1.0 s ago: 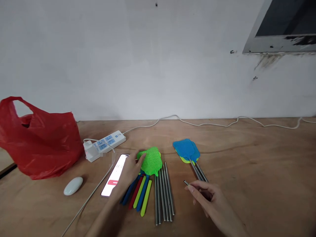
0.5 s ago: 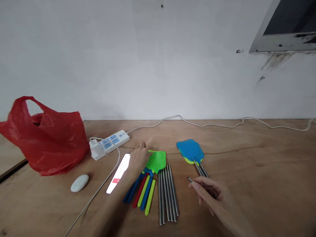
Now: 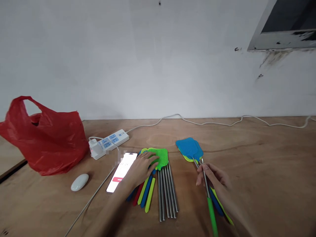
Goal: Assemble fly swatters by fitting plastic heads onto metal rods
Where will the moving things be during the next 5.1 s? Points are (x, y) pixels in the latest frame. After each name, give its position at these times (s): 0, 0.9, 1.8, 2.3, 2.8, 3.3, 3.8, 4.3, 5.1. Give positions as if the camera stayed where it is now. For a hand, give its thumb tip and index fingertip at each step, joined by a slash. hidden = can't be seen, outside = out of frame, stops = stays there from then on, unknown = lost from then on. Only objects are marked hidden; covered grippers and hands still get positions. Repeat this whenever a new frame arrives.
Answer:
telescopic metal rod: (205, 179) (194, 173) (192, 180) (202, 184) (201, 189) (200, 193) (189, 187) (182, 186) (177, 187)
green handle grip: (212, 216) (169, 193) (167, 197) (156, 190) (155, 187) stops
left hand: (158, 162)/(160, 159) (174, 191)/(175, 192) (171, 200)/(168, 216) (156, 196)/(155, 200) (152, 189)/(148, 199) (154, 184)/(149, 195) (157, 193)/(164, 192) (157, 193)/(166, 189) (155, 197)/(167, 186)
right hand: (203, 165)/(198, 173) (194, 170)/(190, 167) (195, 173)/(191, 175) (216, 164)/(211, 164) (209, 168)/(201, 168) (193, 168)/(190, 173) (184, 170)/(183, 161) (181, 176)/(178, 175) (180, 196)/(173, 183)

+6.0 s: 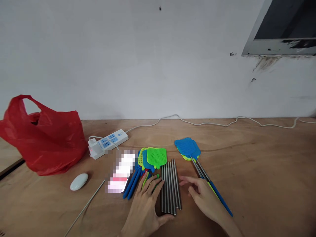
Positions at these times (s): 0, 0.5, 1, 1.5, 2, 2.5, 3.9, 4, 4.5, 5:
blue swatter head: (186, 147) (186, 147) (186, 147) (186, 147) (178, 145) (162, 163) (162, 176) (152, 167) (162, 179) (169, 173)
telescopic metal rod: (198, 170) (198, 170) (198, 170) (198, 169) (196, 167) (195, 175) (195, 188) (195, 186) (206, 185) (203, 181)
blue handle grip: hidden hidden hidden (215, 202) (207, 179) (214, 186) (239, 202) (248, 208) (239, 234) (220, 224)
left hand: (169, 217)/(167, 182) (172, 213)/(169, 181) (165, 212)/(165, 182) (164, 210)/(165, 181) (166, 206)/(165, 182) (145, 176)/(147, 167) (155, 172)/(151, 168) (148, 167)/(144, 163) (158, 171)/(156, 168) (163, 176)/(158, 165)
right hand: (189, 187)/(178, 180) (188, 185)/(179, 178) (198, 172)/(194, 170) (200, 175)/(202, 177) (199, 174)/(202, 178) (198, 181)/(196, 182) (186, 183)/(180, 184) (189, 182)/(184, 185) (189, 184)/(184, 183) (189, 179)/(179, 176)

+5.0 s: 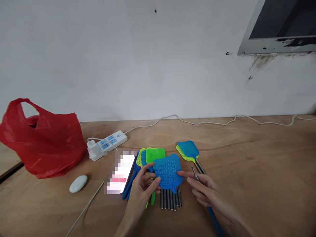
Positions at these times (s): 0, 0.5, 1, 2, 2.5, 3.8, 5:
blue swatter head: (167, 172) (151, 155) stops
telescopic metal rod: (197, 178) (213, 174) (214, 174) (202, 173) (198, 172) (199, 175) (174, 186)
blue handle grip: (214, 220) (205, 205) (199, 200) (173, 184) (170, 187) (153, 186) (153, 182)
left hand: (161, 176)/(157, 165) (147, 156)/(146, 150) (143, 159)/(147, 155) (168, 192)/(170, 182) (163, 191)/(168, 187) (151, 191)/(149, 188) (161, 195)/(162, 200)
right hand: (187, 178)/(178, 176) (208, 163)/(205, 177) (212, 160)/(204, 174) (204, 164)/(199, 174) (197, 169)/(193, 171) (202, 164)/(199, 164) (190, 173)/(188, 177)

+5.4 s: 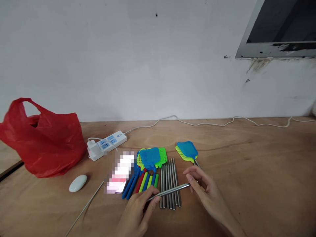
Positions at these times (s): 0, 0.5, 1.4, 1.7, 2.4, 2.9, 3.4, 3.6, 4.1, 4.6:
telescopic metal rod: (170, 191) (170, 194) (167, 191) (171, 191) (175, 197) (172, 198) (166, 192) (169, 196) (165, 187) (168, 197)
left hand: (159, 196)/(159, 204) (157, 203)/(160, 203) (148, 198)/(152, 193) (155, 198)/(157, 203) (160, 202)/(160, 211) (153, 204)/(156, 202) (153, 196)/(154, 202) (156, 201)/(156, 206) (131, 195)/(135, 194) (149, 198)/(151, 203)
right hand: (187, 174)/(184, 178) (187, 178)/(182, 183) (192, 174)/(184, 176) (188, 173)/(184, 174) (183, 179)/(199, 200) (183, 180)/(200, 197) (183, 191)/(181, 195) (188, 190)/(188, 200) (207, 181)/(202, 190) (193, 193)/(193, 204)

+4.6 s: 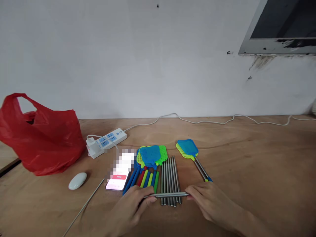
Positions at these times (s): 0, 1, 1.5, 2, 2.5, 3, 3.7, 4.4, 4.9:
telescopic metal rod: (169, 195) (172, 182) (191, 179) (181, 184) (184, 185) stops
yellow-green swatter head: (184, 153) (184, 153) (184, 153) (184, 153) (184, 153) (182, 152) (179, 147) (196, 146) (204, 152)
telescopic metal rod: (199, 169) (199, 169) (199, 169) (199, 169) (199, 169) (199, 171) (191, 174) (181, 164) hidden
yellow-green handle grip: (207, 180) (207, 180) (207, 180) (207, 180) (207, 180) (207, 180) (210, 204) (169, 177) (169, 174)
left hand: (150, 196)/(151, 200) (160, 192)/(159, 201) (158, 187)/(160, 188) (161, 170)/(165, 163) (159, 165)/(163, 161) (157, 164)/(161, 159) (154, 159)/(157, 160) (160, 163)/(161, 169) (164, 177)/(164, 184)
right hand: (194, 191)/(194, 201) (186, 171)/(182, 178) (182, 154)/(182, 155) (180, 163)/(176, 163) (192, 158)/(195, 161) (193, 161)/(197, 164) (184, 163)/(191, 165) (191, 152)/(188, 154) (193, 156)/(188, 157)

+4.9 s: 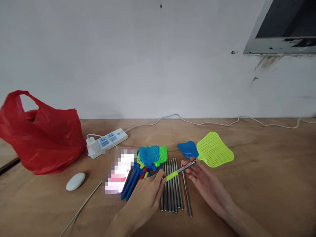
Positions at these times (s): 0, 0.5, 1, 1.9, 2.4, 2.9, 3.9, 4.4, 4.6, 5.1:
yellow-green swatter head: (214, 149) (216, 163) (207, 166) (222, 160) (240, 161) (217, 164) (223, 144) (185, 153) (169, 171) (162, 178)
telescopic metal rod: (187, 166) (185, 181) (179, 182) (181, 182) (192, 177) (184, 180) (210, 197) (219, 208) (196, 192) (191, 191)
yellow-green handle grip: (170, 176) (168, 194) (162, 194) (154, 195) (156, 189) (162, 191) (145, 178) (145, 180) (145, 180) hidden
left hand: (164, 180)/(165, 187) (172, 194)/(170, 202) (168, 191)/(167, 198) (157, 196)/(157, 202) (156, 192)/(158, 196) (162, 194)/(163, 199) (145, 179)/(141, 185) (147, 174)/(145, 176) (150, 172)/(150, 167) (157, 177)/(158, 173)
right hand: (197, 158)/(191, 159) (198, 169)/(193, 168) (190, 169)/(186, 169) (208, 162)/(203, 161) (226, 160)/(213, 162) (201, 168)/(190, 171) (209, 162)/(205, 170) (195, 177)/(193, 180) (191, 193)/(189, 194) (183, 188)/(181, 203)

